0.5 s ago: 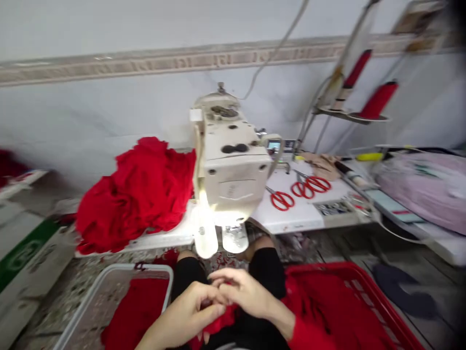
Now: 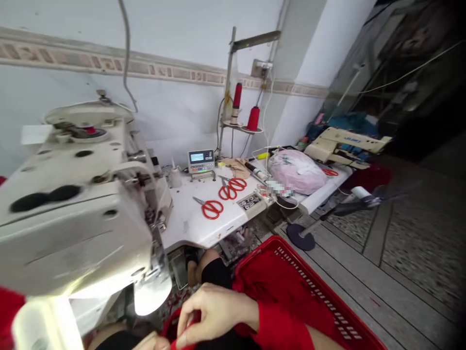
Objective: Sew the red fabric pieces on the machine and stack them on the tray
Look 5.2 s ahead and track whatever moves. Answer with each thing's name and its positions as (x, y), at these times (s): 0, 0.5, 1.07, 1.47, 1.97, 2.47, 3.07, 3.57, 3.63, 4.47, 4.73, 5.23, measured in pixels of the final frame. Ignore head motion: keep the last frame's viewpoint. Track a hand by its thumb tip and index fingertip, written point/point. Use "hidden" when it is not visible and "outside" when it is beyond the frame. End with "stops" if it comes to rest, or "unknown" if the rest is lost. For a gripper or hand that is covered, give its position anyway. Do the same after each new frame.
red fabric piece: (173, 340) (173, 345) outside (153, 340) (158, 316) (152, 322) (146, 328) outside outside (152, 348) outside (155, 333)
right hand: outside/(182, 342) (177, 315)/(181, 317) (167, 315)/(171, 326) (166, 294)/(173, 301) (173, 263)/(179, 268) (185, 267)/(186, 265) outside/(144, 343) outside (177, 336)/(182, 344) (174, 307)/(177, 318) (172, 313)/(175, 329) (173, 289)/(178, 300)

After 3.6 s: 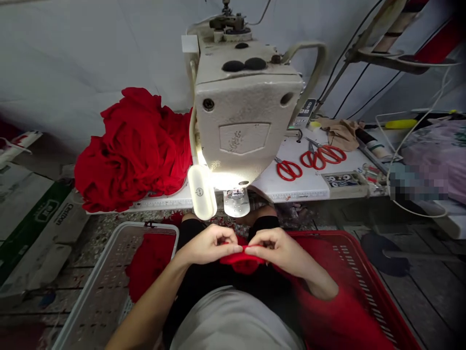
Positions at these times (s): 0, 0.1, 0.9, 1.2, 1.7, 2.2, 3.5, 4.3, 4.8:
red fabric piece: (242, 259) (241, 254) (234, 235) (232, 240) (236, 229) (242, 222) (222, 254) (230, 246) (235, 231)
left hand: (244, 251)/(237, 255) (239, 241)/(233, 246) (223, 224)/(228, 219) (220, 226)/(227, 222) (225, 211)/(223, 219) (228, 191)/(222, 200) (189, 257)/(184, 260) (224, 234)/(231, 228) (226, 208)/(222, 215)
right hand: (246, 252)/(249, 259) (248, 240)/(248, 247) (252, 222)/(252, 230) (252, 225)/(251, 235) (255, 211)/(254, 220) (262, 192)/(262, 198) (247, 237)/(255, 242) (238, 231)/(237, 237) (245, 208)/(252, 217)

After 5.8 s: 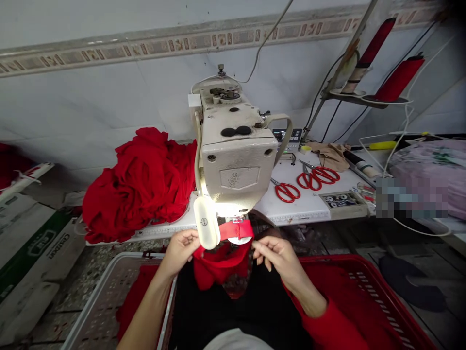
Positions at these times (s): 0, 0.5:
red fabric piece: (224, 255) (237, 266)
left hand: (206, 239)/(204, 245) (231, 280)/(228, 286)
right hand: (254, 242)/(254, 249) (233, 273)/(236, 283)

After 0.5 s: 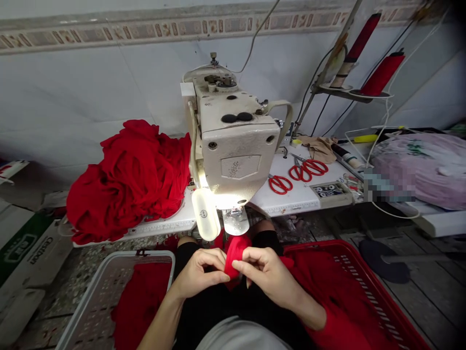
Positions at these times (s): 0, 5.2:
red fabric piece: (235, 257) (308, 239)
left hand: (230, 271)/(227, 276) (261, 247)/(258, 242)
right hand: (233, 264)/(235, 273) (376, 192)/(375, 212)

